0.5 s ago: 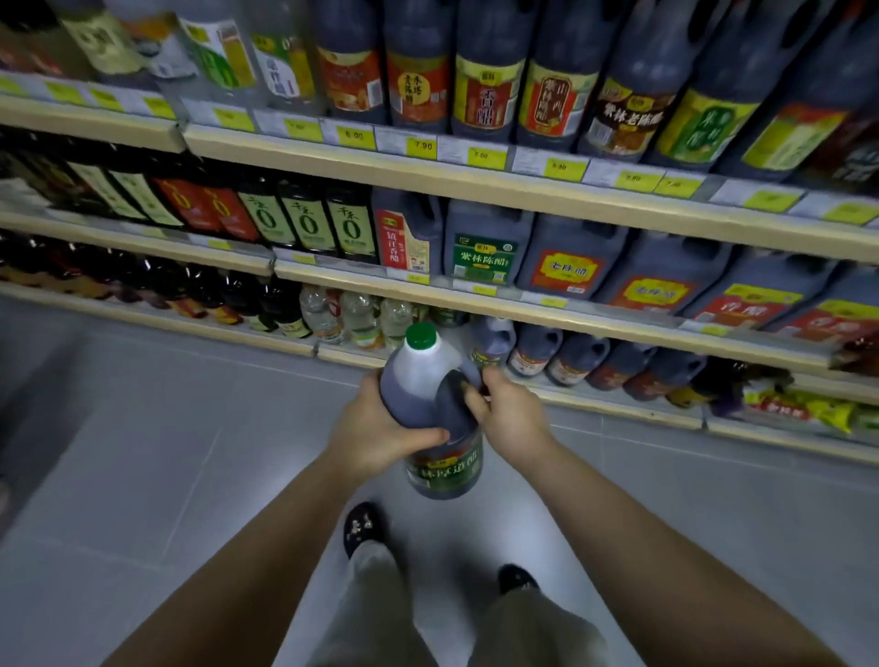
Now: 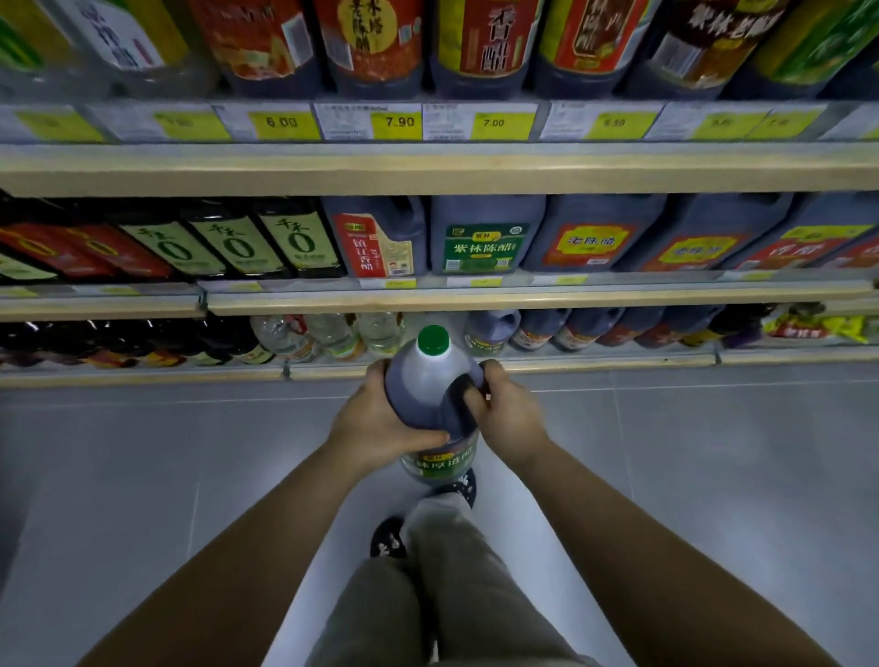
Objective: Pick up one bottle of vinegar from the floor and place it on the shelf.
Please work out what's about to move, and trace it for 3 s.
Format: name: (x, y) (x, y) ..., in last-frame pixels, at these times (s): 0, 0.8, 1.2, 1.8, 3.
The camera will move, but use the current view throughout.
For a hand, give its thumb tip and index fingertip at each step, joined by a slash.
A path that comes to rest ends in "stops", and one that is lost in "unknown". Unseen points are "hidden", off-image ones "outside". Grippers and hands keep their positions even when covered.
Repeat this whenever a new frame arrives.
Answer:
dark vinegar jug with green cap and green label: (435, 402) (430, 341) (431, 331) (440, 323) (439, 313)
left hand: (449, 438)/(401, 360) (433, 368)/(409, 320) (438, 358)/(413, 313) (444, 346)/(420, 309) (459, 345)/(419, 335)
right hand: (467, 387)/(480, 384) (452, 341)/(457, 337) (451, 332)/(452, 327) (456, 322)/(461, 315) (469, 343)/(506, 340)

